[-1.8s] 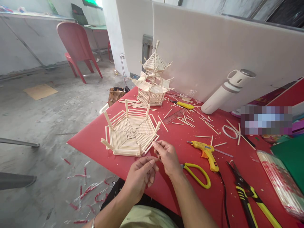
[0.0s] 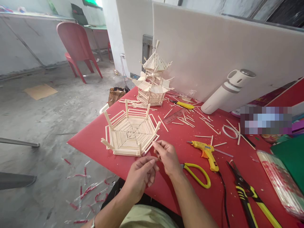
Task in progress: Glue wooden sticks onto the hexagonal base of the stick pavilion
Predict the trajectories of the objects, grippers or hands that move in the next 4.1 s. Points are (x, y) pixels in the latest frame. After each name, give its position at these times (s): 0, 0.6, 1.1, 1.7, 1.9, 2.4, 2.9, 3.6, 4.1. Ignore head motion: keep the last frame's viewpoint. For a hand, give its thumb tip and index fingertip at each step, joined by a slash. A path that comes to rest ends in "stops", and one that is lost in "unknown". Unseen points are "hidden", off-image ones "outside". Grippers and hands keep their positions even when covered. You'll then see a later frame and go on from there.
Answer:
left hand: (156, 160)/(157, 160) (155, 160)/(157, 160) (155, 159)/(157, 160) (155, 159)/(157, 160) (156, 160)/(157, 160) (156, 160)/(157, 160) (156, 160)/(157, 160) (156, 160)/(153, 155) (165, 164)/(161, 156)
right hand: (154, 141)/(156, 149) (154, 141)/(156, 150) (154, 141)/(156, 150) (154, 141)/(156, 150) (153, 141)/(156, 150) (153, 141)/(156, 150) (154, 141)/(156, 150) (154, 138)/(155, 143) (170, 149)/(167, 147)

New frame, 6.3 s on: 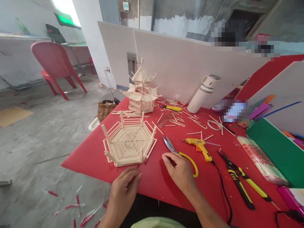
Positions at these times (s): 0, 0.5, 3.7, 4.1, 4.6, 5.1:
thin wooden stick: hidden hidden hidden (117, 109) (111, 85) (151, 162)
thin wooden stick: hidden hidden hidden hidden (109, 92) (155, 172)
left hand: (141, 175)/(142, 178) (137, 172)/(140, 173) (120, 115)/(120, 115) (120, 112)/(116, 113) (113, 92)/(116, 92) (155, 163)/(153, 159)
right hand: (166, 157)/(162, 157) (158, 160)/(154, 161) (151, 119)/(149, 121) (154, 117)/(152, 119) (144, 104)/(142, 105) (151, 154)/(147, 156)

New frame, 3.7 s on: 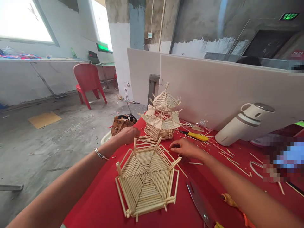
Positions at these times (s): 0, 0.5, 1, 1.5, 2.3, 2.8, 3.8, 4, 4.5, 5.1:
thin wooden stick: hidden (135, 134) (136, 118) outside outside (160, 227) (158, 226) stops
thin wooden stick: hidden hidden (130, 121) outside (190, 222) stops
left hand: (136, 139)/(137, 139) (137, 137)/(132, 138) (136, 128)/(139, 125) outside outside outside outside outside outside outside
right hand: (172, 150)/(170, 151) (177, 150)/(174, 151) (176, 148)/(171, 145) outside outside outside (161, 227)/outside outside outside (162, 227)/outside

